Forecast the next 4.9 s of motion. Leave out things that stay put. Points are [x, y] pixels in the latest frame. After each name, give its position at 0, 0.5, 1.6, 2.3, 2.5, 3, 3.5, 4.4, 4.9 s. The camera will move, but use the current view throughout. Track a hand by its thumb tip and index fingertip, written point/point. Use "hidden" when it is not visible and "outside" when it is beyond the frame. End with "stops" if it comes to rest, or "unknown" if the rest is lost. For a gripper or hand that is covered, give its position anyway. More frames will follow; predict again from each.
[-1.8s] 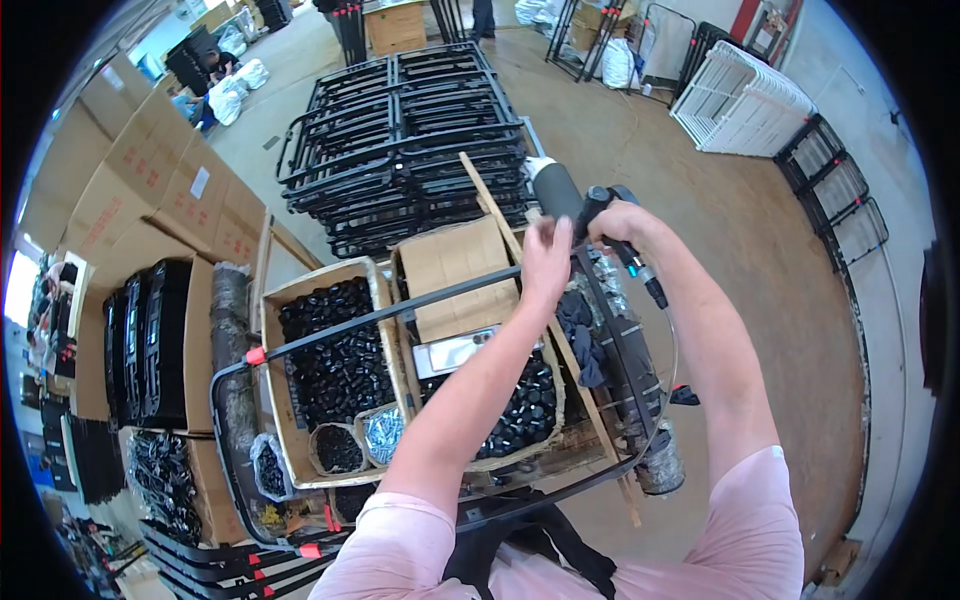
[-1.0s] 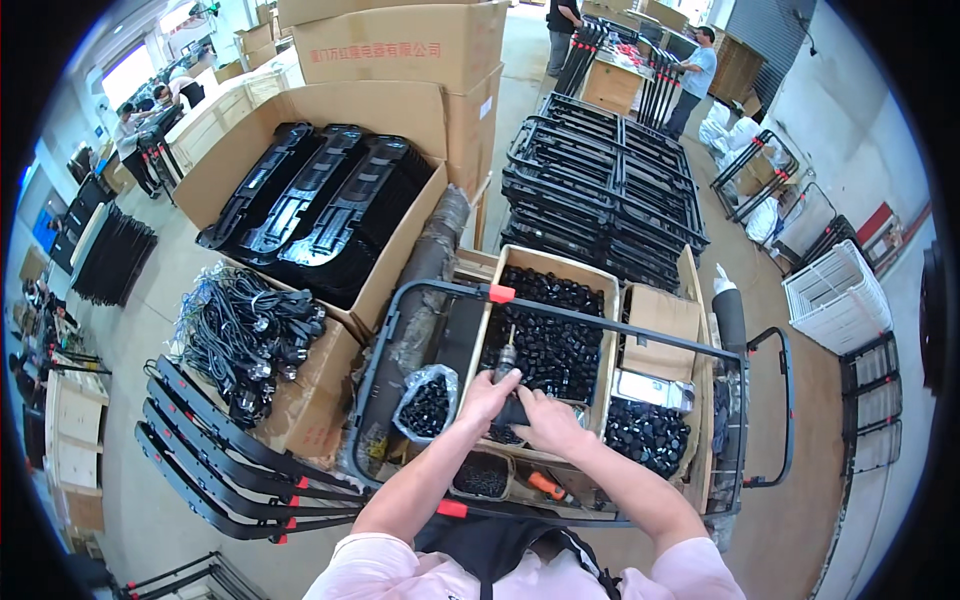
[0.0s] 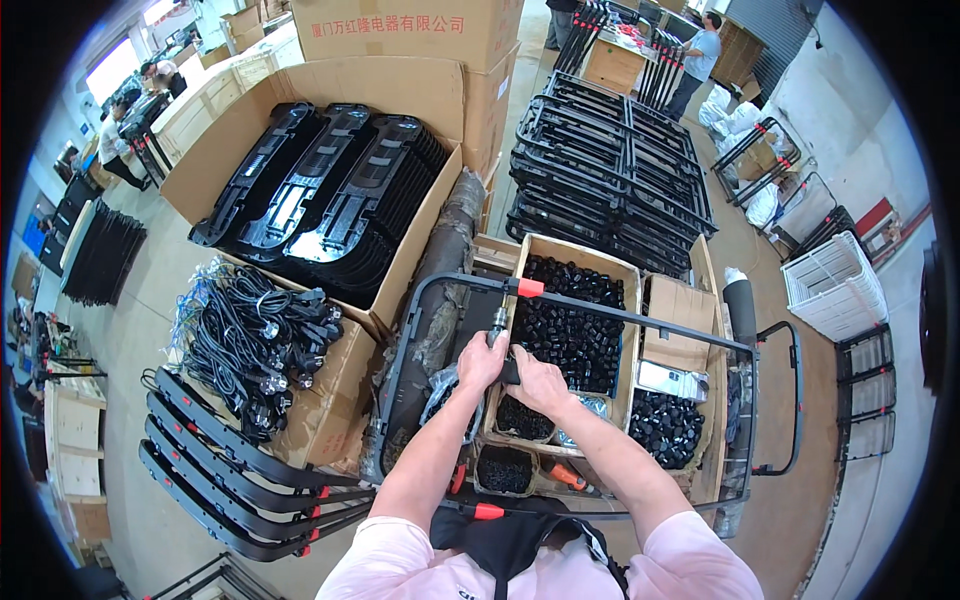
black pneumatic drill: [502, 351] [504, 343] [500, 360] [516, 356] stops
left hand: [504, 333]/[489, 341] [509, 328]/[485, 338] [509, 344]/[482, 351] [525, 349]/[499, 348] [525, 348]/[500, 347] stops
right hand: [509, 389]/[519, 347] [511, 382]/[518, 344] [511, 392]/[511, 365] [520, 398]/[533, 363] [521, 398]/[534, 362] [525, 393]/[538, 355] [525, 388]/[539, 347] [527, 387]/[531, 357] [526, 391]/[531, 362]

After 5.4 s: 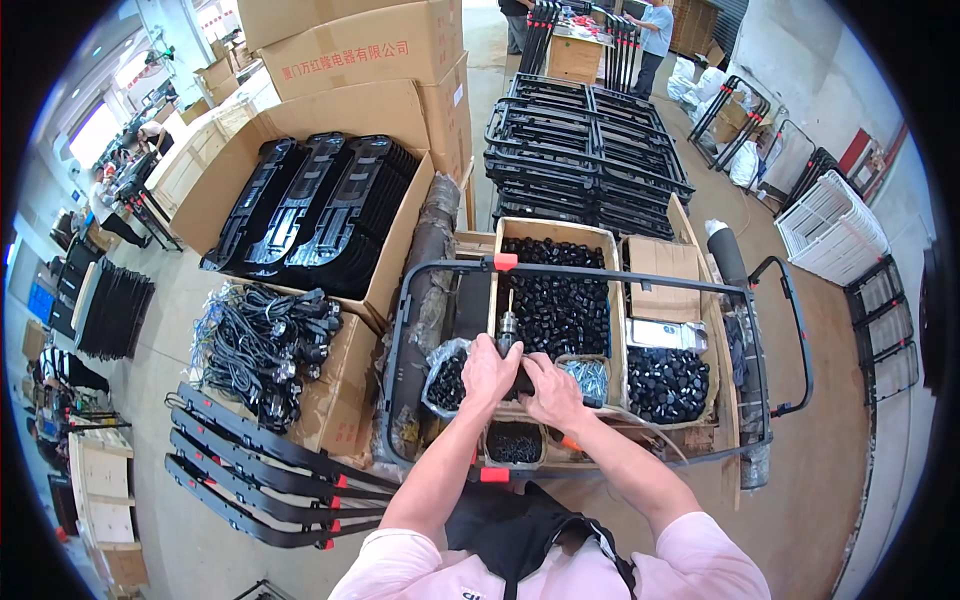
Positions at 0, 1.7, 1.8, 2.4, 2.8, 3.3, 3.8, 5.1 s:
black pneumatic drill: [510, 352] [472, 523] [471, 519] [470, 514] [468, 520] [471, 527] [486, 524] [487, 517]
left hand: [517, 345]/[490, 349] [479, 504]/[471, 510] [477, 499]/[468, 507] [476, 495]/[464, 497] [475, 502]/[466, 504] [478, 511]/[471, 514] [492, 511]/[483, 514] [496, 501]/[485, 502]
right hand: [525, 397]/[524, 362] [484, 549]/[491, 514] [484, 548]/[491, 510] [486, 543]/[486, 522] [485, 548]/[485, 528] [488, 556]/[490, 534] [499, 555]/[504, 524] [505, 547]/[503, 524]

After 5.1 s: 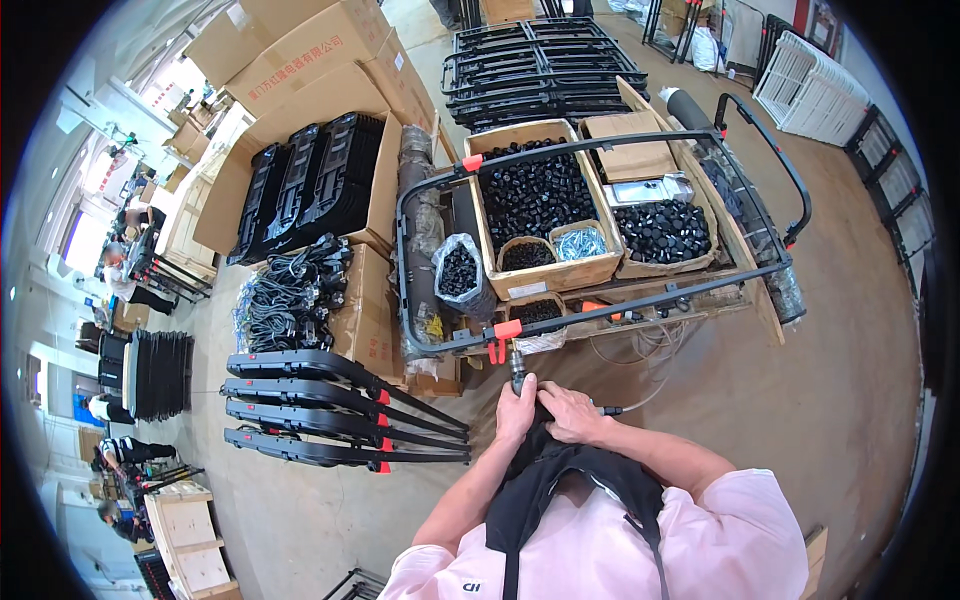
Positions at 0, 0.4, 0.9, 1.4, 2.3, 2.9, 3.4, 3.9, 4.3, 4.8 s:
black pneumatic drill: [525, 393] [526, 399] [567, 407] [692, 319] [713, 311] stops
black round threaded knob: hidden hidden hidden hidden [641, 249] [672, 185] [683, 122] [694, 133] stops
black round threaded knob: hidden hidden hidden hidden hidden [660, 222] [725, 254] [755, 260] [772, 267] [785, 282]
left hand: [531, 377]/[524, 386] [532, 385]/[527, 394] [566, 399]/[558, 403] [632, 298]/[633, 296] [644, 258]/[645, 249] [669, 177]/[673, 181] [691, 125]/[685, 121] [692, 135]/[698, 131] [699, 139]/[702, 132] [692, 132]/[700, 135]
right hand: [552, 424]/[544, 399] [552, 432]/[543, 404] [578, 440]/[579, 412] [689, 338]/[700, 330] [716, 330]/[716, 330] [661, 236]/[659, 233] [725, 258]/[725, 257] [753, 263]/[756, 259] [769, 273]/[773, 263] [783, 291]/[787, 281]

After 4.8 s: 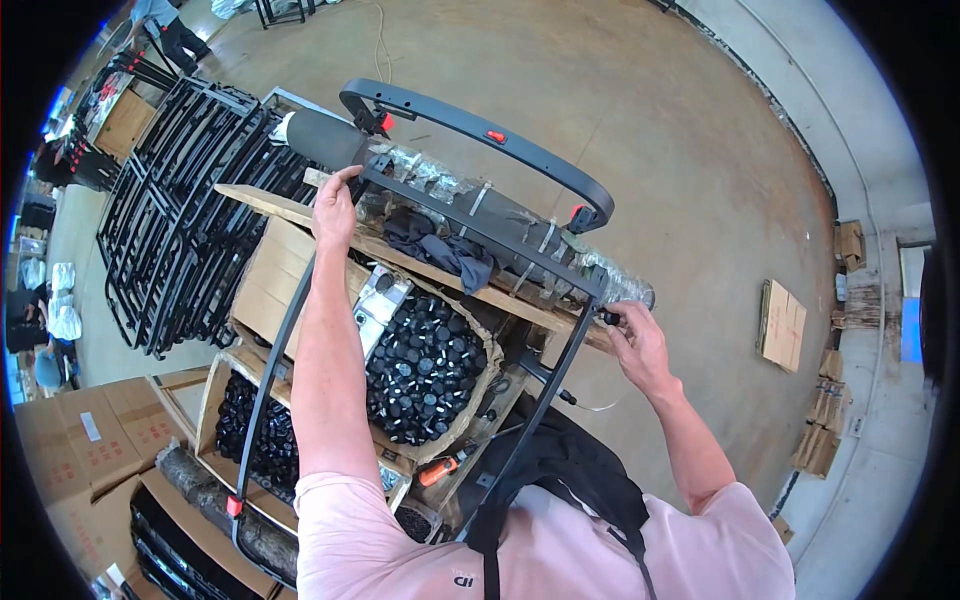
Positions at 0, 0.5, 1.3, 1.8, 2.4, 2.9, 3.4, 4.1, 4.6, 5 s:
black round threaded knob: [610, 316] [595, 308] [595, 312] [594, 309] [589, 302] [594, 308] [590, 301] [601, 303] [588, 307] [588, 307]
left hand: [344, 183]/[357, 169] [357, 180]/[357, 166] [364, 177]/[360, 167] [357, 181]/[359, 165] [364, 178]/[361, 167] [354, 180]/[362, 165] [359, 181]/[358, 165] [357, 178]/[358, 166] [364, 175]/[354, 168] [365, 181]/[358, 162]
right hand: [614, 332]/[613, 311] [606, 322]/[602, 302] [606, 322]/[600, 304] [607, 322]/[604, 302] [592, 307]/[602, 290] [600, 321]/[614, 302] [591, 304]/[608, 289] [621, 317]/[623, 303] [621, 307]/[620, 302] [622, 308]/[623, 302]

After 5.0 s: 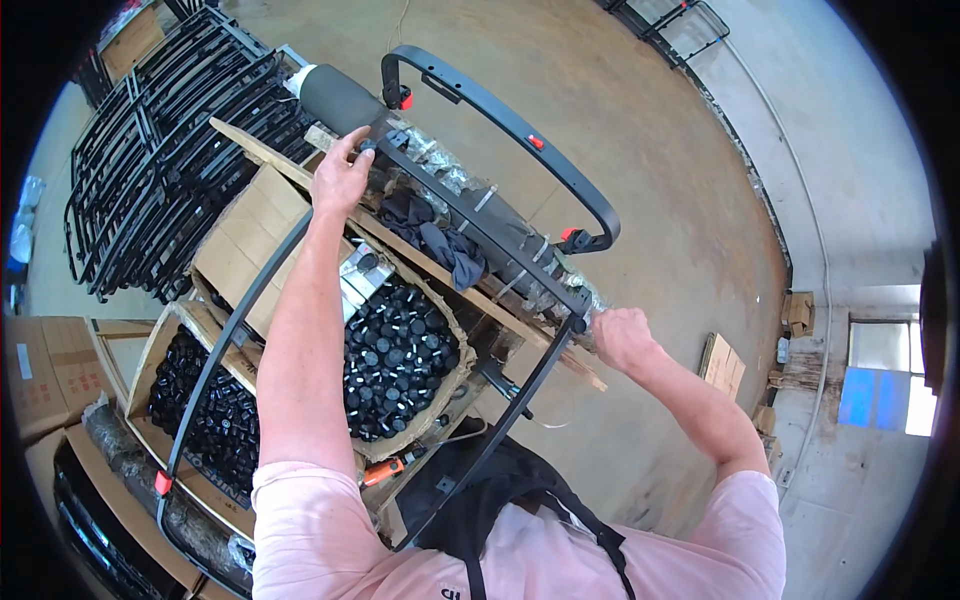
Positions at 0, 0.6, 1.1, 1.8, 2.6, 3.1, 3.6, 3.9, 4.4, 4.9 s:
left hand: [372, 151]/[368, 130] [387, 156]/[359, 121] [359, 151]/[319, 132] [300, 154]/[271, 152] [359, 188]/[337, 182] [278, 540]/[275, 535] outside outside outside outside
right hand: [598, 330]/[598, 324] [574, 326]/[589, 324] [568, 318]/[589, 324] [563, 318]/[583, 322] [567, 320]/[586, 313] [553, 297]/[561, 290] [559, 328]/[570, 310] [542, 450]/[560, 440] [482, 515]/[493, 489] outside

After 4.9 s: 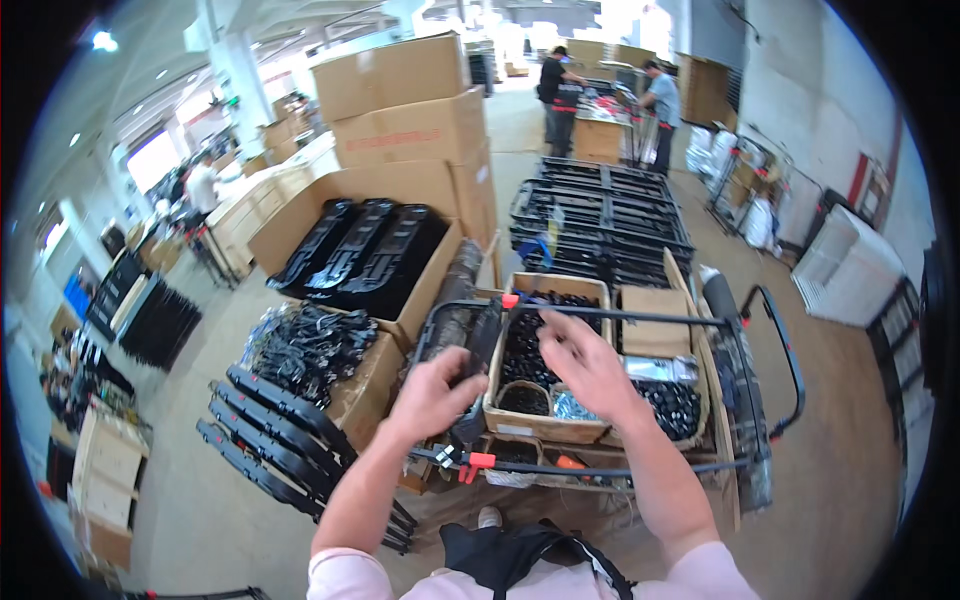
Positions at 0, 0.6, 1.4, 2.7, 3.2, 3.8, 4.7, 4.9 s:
black power cord with plug: [478, 345] [616, 453] [623, 446] [588, 520] [516, 524] [449, 504] [446, 497] [444, 497]
left hand: [480, 380]/[472, 371] [616, 436]/[625, 452] [604, 489]/[591, 499] [548, 457]/[568, 465] [490, 482]/[500, 479] [437, 470]/[447, 470] [438, 466]/[442, 477] [437, 466]/[442, 478]
right hand: [549, 350]/[547, 327] [663, 342]/[648, 350] [695, 309]/[682, 316] [600, 524]/[593, 543] [524, 531]/[527, 546] [455, 510]/[459, 523] [447, 508]/[449, 519] [444, 506]/[447, 517]

